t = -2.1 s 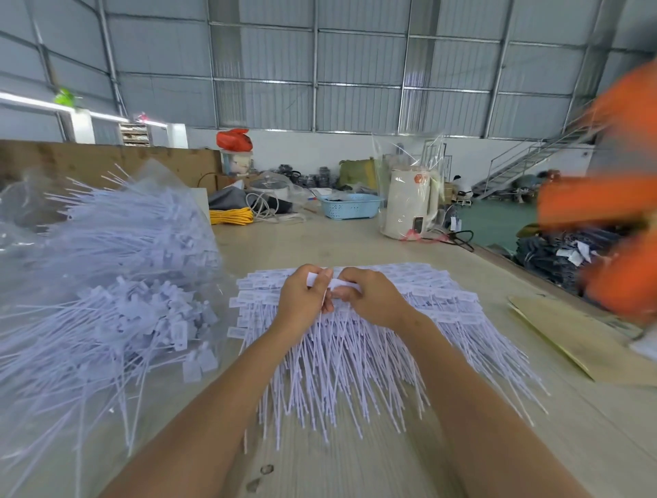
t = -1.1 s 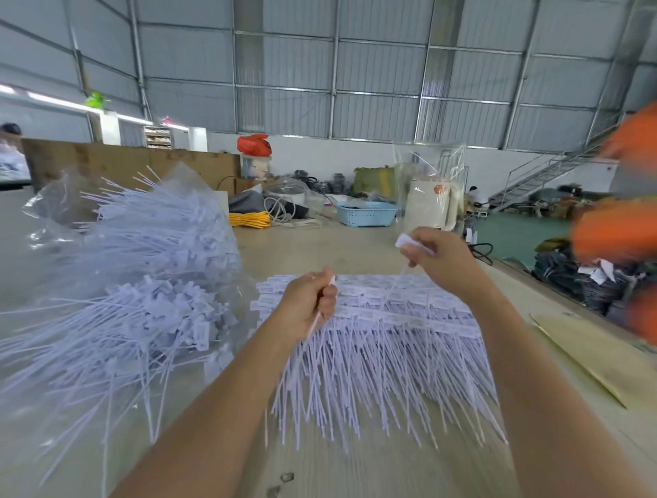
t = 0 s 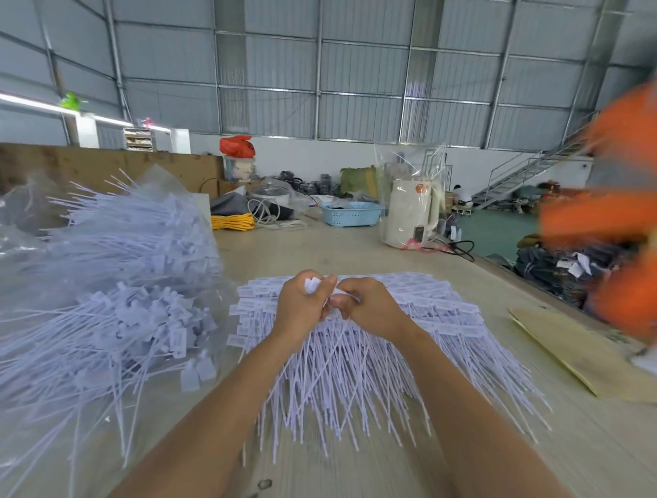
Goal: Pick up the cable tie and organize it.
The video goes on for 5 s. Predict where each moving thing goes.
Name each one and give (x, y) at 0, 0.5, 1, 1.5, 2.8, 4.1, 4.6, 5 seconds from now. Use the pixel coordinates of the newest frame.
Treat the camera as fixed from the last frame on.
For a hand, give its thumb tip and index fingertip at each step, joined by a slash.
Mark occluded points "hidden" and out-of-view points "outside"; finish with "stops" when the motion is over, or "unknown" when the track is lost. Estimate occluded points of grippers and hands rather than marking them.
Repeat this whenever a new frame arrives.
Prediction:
white cable tie strip: (344, 292) (341, 299) (364, 294) (365, 292) (350, 289) (371, 265) hidden hidden
bunch of white cable ties: (312, 286) (309, 284) (228, 218) (164, 302) hidden hidden hidden hidden
left hand: (333, 275)/(325, 293) (334, 283)/(321, 294) (229, 220)/(227, 221) (222, 302)/(195, 299) (342, 277)/(336, 299) (374, 298)/(383, 309) (174, 258)/(176, 246) (151, 294)/(148, 281)
right hand: (333, 294)/(338, 310) (336, 299)/(326, 301) (352, 293)/(360, 311) (351, 291)/(356, 308) (351, 290)/(342, 292) (366, 255)/(361, 247) (372, 261)/(365, 263) (369, 266)/(362, 265)

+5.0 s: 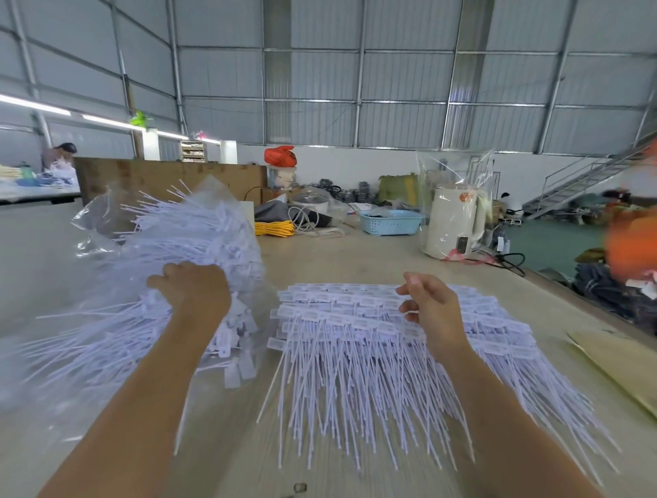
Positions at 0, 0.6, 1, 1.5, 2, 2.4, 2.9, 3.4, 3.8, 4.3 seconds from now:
white cable tie strip: hidden (420, 327) (426, 327) (425, 333) (455, 315) (458, 347) (457, 350) (481, 341) (473, 337) (469, 361)
bunch of white cable ties: hidden hidden hidden hidden (264, 290) (339, 299) (339, 276) (339, 290) (330, 295) (348, 299)
left hand: (202, 295)/(200, 283) (341, 294)/(331, 285) (340, 268)/(339, 281) (340, 269)/(331, 287) (282, 276)/(278, 286) (354, 260)/(361, 292) (349, 269)/(361, 278) (356, 285)/(346, 304) (337, 269)/(336, 283) (356, 259)/(375, 288)
right hand: (410, 277)/(403, 276) (367, 291)/(367, 276) (347, 293)/(349, 294) (339, 288)/(336, 297) (343, 264)/(344, 271) (361, 291)/(353, 255) (353, 286)/(355, 294) (351, 302)/(348, 298) (356, 297)/(367, 317) (369, 294)/(353, 275)

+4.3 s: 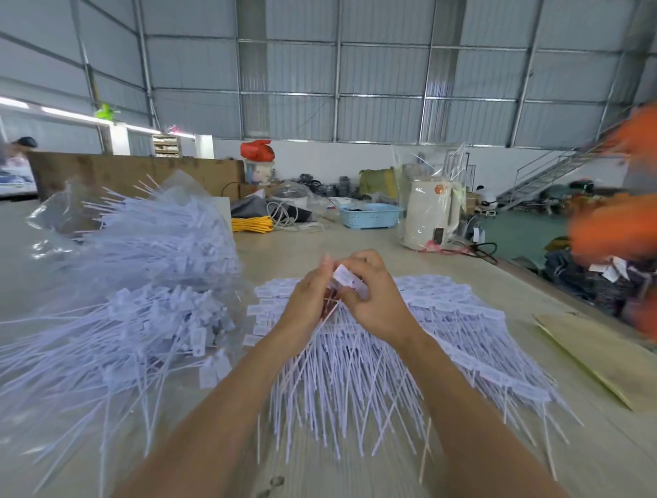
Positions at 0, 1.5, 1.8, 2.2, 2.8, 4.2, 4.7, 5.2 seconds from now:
white cable tie strip: (441, 347) (462, 349) (459, 350) (446, 349) (456, 355) (454, 338) (436, 321) (431, 322)
bunch of white cable ties: (323, 293) (322, 246) (231, 252) (151, 315) hidden hidden hidden hidden
bunch of white cable ties: hidden hidden hidden hidden hidden (312, 301) (334, 278) (326, 279)
left hand: (330, 252)/(350, 281) (338, 235)/(346, 247) (241, 248)/(251, 227) (172, 297)/(182, 281) (324, 274)/(298, 235) (318, 274)/(327, 299) (348, 271)/(355, 281) (342, 265)/(345, 283)
right hand: (345, 287)/(328, 268) (362, 286)/(370, 300) (354, 286)/(376, 300) (351, 293)/(361, 304) (343, 292)/(354, 288) (363, 278)/(366, 281) (344, 297)/(354, 268) (347, 289)/(359, 301)

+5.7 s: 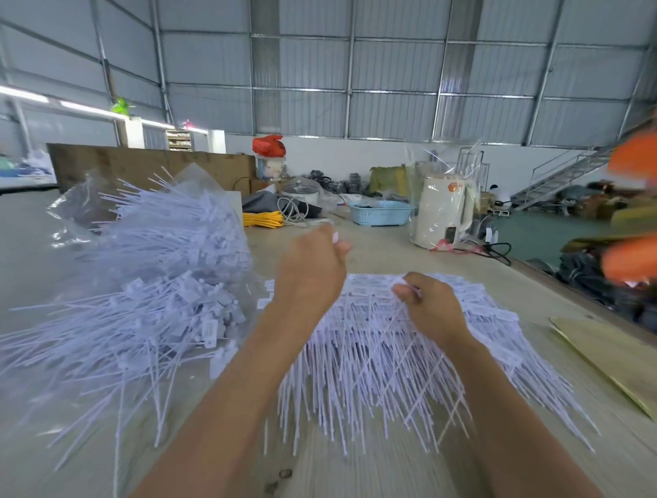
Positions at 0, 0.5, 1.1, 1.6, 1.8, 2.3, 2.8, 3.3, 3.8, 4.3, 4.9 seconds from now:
white cable tie strip: (474, 337) (458, 331) (454, 326) (391, 294) (385, 293) (377, 302) (381, 285) (371, 291) (379, 298) (397, 292) (387, 280)
bunch of white cable ties: (331, 241) (164, 312) hidden hidden hidden hidden hidden hidden hidden hidden hidden
bunch of white cable ties: hidden hidden hidden hidden hidden (349, 290) (359, 305) (340, 285) (347, 278) (183, 295) hidden
left hand: (340, 231)/(328, 247) (217, 290)/(185, 270) (333, 271)/(306, 242) (367, 282)/(375, 293) (368, 277)/(376, 292) (368, 285)/(357, 301) (371, 263)/(387, 293) (356, 273)/(360, 283) (360, 278)/(347, 285) (221, 287)/(200, 269) (372, 258)/(350, 246)
right hand: (396, 282)/(406, 298) (378, 287)/(386, 297) (376, 279)/(378, 285) (372, 295)/(378, 287) (376, 295)/(382, 303) (376, 299)/(374, 307) (373, 284)/(362, 273) (371, 293)/(377, 309) (378, 290)/(382, 300) (380, 285)/(387, 292) (376, 280)/(378, 283)

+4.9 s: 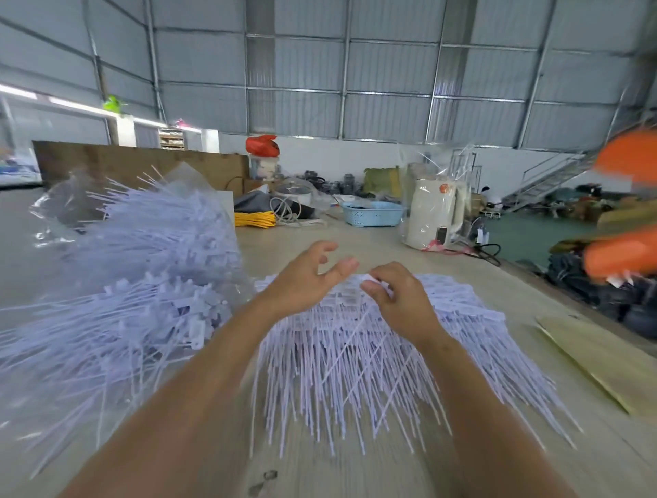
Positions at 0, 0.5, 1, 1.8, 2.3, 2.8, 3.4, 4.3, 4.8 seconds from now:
white cable tie strip: (375, 280) (374, 292) (367, 293) (411, 269) (464, 235) (362, 290) (361, 293) (355, 296) (396, 268)
bunch of white cable ties: hidden hidden hidden (320, 290) (324, 288) (340, 302) (335, 287) (343, 323) (371, 301)
left hand: (359, 258)/(339, 246) (356, 277)/(361, 292) (355, 274)/(357, 290) (320, 270)/(332, 283) (316, 257)/(335, 278) (347, 264)/(366, 295) (356, 275)/(355, 297) (341, 258)/(373, 302) (381, 286)/(385, 302)
right hand: (364, 279)/(366, 282) (354, 295)/(362, 279) (356, 294)/(367, 309) (391, 266)/(397, 267) (465, 236)/(467, 240) (352, 295)/(348, 281) (360, 296)/(354, 302) (345, 293)/(337, 286) (384, 264)/(383, 267)

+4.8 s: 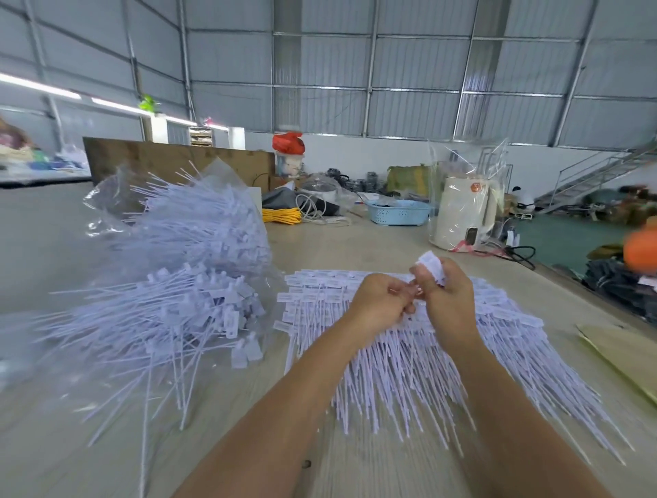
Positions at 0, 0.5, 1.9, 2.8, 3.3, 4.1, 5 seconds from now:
white cable tie strip: hidden hidden (441, 263) (492, 356) (482, 345) (495, 341) (490, 336)
bunch of white cable ties: (402, 300) (180, 272) hidden hidden hidden hidden hidden
bunch of white cable ties: hidden hidden hidden hidden hidden (374, 281) (364, 273)
left hand: (413, 285)/(417, 301) (170, 265)/(181, 267) (332, 259)/(328, 243) (383, 277)/(382, 301) (378, 267)/(370, 289) (400, 268)/(396, 291) (392, 269)/(385, 289)
right hand: (417, 262)/(416, 266) (418, 267)/(416, 268) (477, 286)/(461, 252) (388, 293)/(386, 301) (378, 290)/(370, 290) (382, 301)/(386, 273) (384, 293)/(381, 298)

